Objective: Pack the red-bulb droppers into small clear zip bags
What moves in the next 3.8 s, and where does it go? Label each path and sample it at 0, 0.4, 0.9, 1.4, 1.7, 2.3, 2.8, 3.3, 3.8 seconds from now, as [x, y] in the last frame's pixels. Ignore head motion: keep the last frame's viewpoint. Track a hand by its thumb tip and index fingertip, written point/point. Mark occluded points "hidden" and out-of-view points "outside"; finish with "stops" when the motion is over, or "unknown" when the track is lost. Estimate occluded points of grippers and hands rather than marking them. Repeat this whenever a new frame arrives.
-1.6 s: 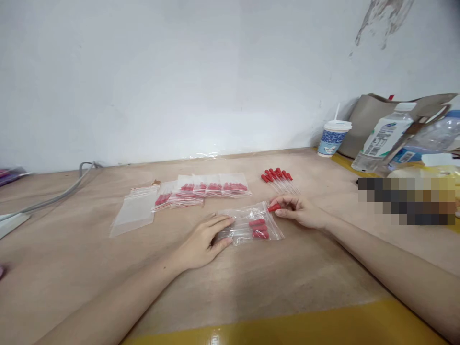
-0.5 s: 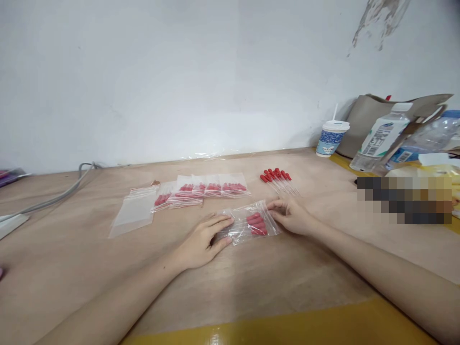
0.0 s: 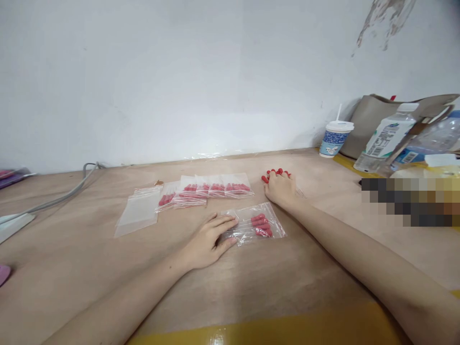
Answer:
red-bulb dropper: [269, 184] [274, 178] [286, 196] [272, 210] [270, 211] [265, 211] [256, 215] [250, 213] [250, 213]
right hand: [268, 183]/[271, 179] [273, 183]/[273, 166] [285, 191]/[288, 186] [281, 212]/[274, 207] [277, 212]/[276, 209] [269, 214]/[268, 210] [266, 209]/[266, 207] [265, 208]/[265, 209] [265, 213]/[260, 209]

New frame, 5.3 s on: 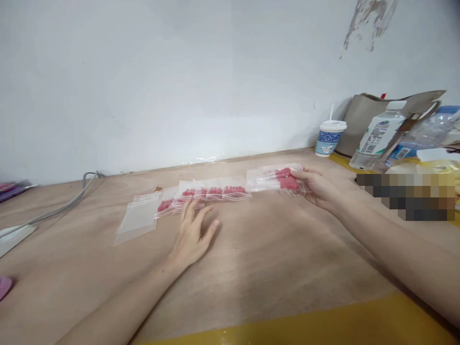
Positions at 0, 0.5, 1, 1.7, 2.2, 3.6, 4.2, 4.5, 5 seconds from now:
small clear zip bag: [277, 180] [242, 186] stops
small clear zip bag: [137, 219] [134, 217] [167, 220] [239, 228] [242, 230] [240, 228] [243, 229] stops
red-bulb dropper: hidden hidden hidden [272, 190] [269, 208] [250, 237] stops
left hand: [214, 221]/[213, 209] [153, 207]/[145, 208] unknown
right hand: [286, 175]/[287, 174] [246, 185]/[251, 187] [273, 181]/[276, 183] [269, 194]/[274, 177] [274, 199]/[275, 197] [260, 229]/[263, 238] [267, 215]/[267, 213] [278, 184]/[278, 187] [268, 183]/[271, 185]

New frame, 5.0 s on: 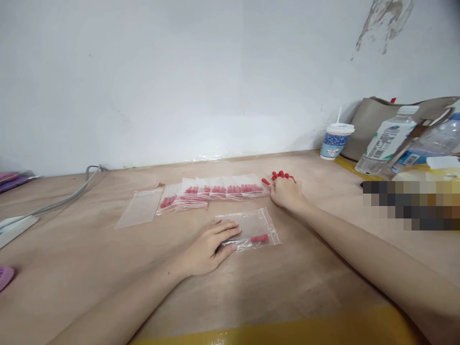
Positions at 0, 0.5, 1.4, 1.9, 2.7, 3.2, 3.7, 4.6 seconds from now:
red-bulb dropper: [270, 187] [287, 203] [262, 230] [255, 232] [255, 232] [255, 232] hidden hidden
red-bulb dropper: hidden hidden hidden hidden hidden [287, 200] [261, 228] [251, 228]
left hand: [235, 246]/[244, 231] [235, 246]/[244, 230] [234, 246]/[244, 225] [233, 246]/[243, 228] [233, 247]/[243, 229] [234, 247]/[243, 226] [234, 246]/[242, 224] [232, 244]/[235, 230]
right hand: [271, 183]/[274, 186] [284, 199]/[293, 187] [270, 228]/[271, 225] [270, 217]/[270, 217] [276, 178]/[280, 184] [279, 201]/[289, 186] [271, 226]/[269, 221] [268, 217]/[269, 215]

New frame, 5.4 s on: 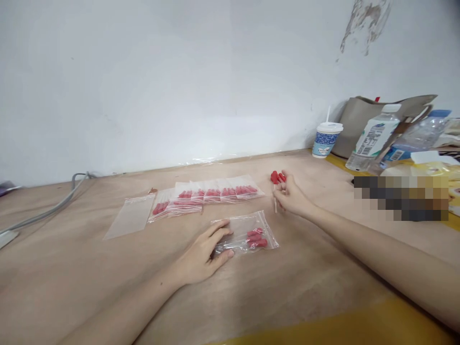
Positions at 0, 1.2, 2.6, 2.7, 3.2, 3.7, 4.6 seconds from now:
red-bulb dropper: [275, 190] [249, 227] [243, 230] [243, 230] [243, 230] [243, 230] hidden
red-bulb dropper: hidden hidden hidden hidden [284, 197] [273, 207] [249, 221]
left hand: [230, 252]/[235, 235] [231, 250]/[236, 226] [231, 251]/[238, 230] [232, 251]/[237, 230] [232, 253]/[239, 232] [231, 252]/[239, 229] [231, 252]/[237, 225]
right hand: [274, 191]/[279, 172] [260, 221]/[265, 211] [275, 184]/[279, 184] [274, 185]/[276, 185] [278, 197]/[289, 180] [276, 203]/[279, 202] [251, 222]/[257, 220]

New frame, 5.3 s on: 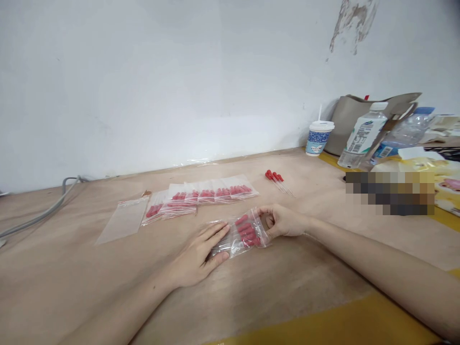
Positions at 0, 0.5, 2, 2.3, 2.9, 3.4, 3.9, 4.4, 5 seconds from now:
small clear zip bag: [239, 234] [241, 232] [246, 182] stops
small clear zip bag: [123, 220] [123, 220] hidden [231, 226] [244, 237] stops
red-bulb dropper: hidden hidden hidden hidden [282, 178] [270, 207] [263, 226] [261, 230] [259, 229]
right hand: [265, 246]/[252, 224] [256, 209]/[252, 218] [267, 190]/[272, 192] [282, 181]/[285, 179] [280, 177]/[285, 164] [271, 204]/[275, 196] [273, 231]/[274, 222] [270, 236]/[266, 230] [268, 233]/[263, 230]

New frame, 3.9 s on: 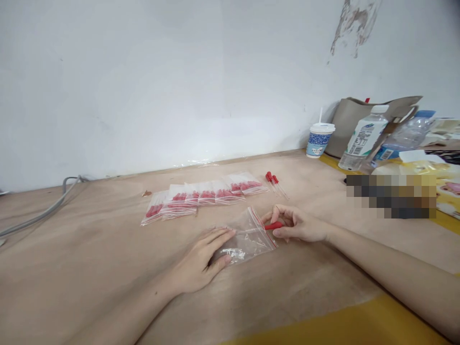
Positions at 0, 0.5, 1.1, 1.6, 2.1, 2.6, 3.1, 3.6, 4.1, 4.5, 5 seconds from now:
red-bulb dropper: [264, 228] [261, 232] [260, 231] [260, 235] [256, 239] [253, 242] stops
red-bulb dropper: hidden hidden hidden hidden hidden hidden hidden hidden [285, 185] [278, 205] [263, 227]
left hand: [229, 257]/[237, 232] [229, 257]/[236, 232] [229, 258]/[238, 234] [231, 260]/[241, 239] [230, 259]/[240, 239] [230, 258]/[239, 239] [230, 256]/[239, 242] [227, 257]/[241, 239] [228, 257]/[237, 237] [228, 256]/[237, 235] [229, 256]/[237, 233]
right hand: [274, 233]/[275, 224] [270, 238]/[266, 232] [268, 235]/[264, 232] [265, 240]/[267, 232] [260, 237]/[267, 235] [261, 225]/[272, 227] [268, 215]/[272, 215] [278, 186]/[280, 183] [282, 185]/[286, 170] [275, 202]/[283, 198] [274, 229]/[272, 225]

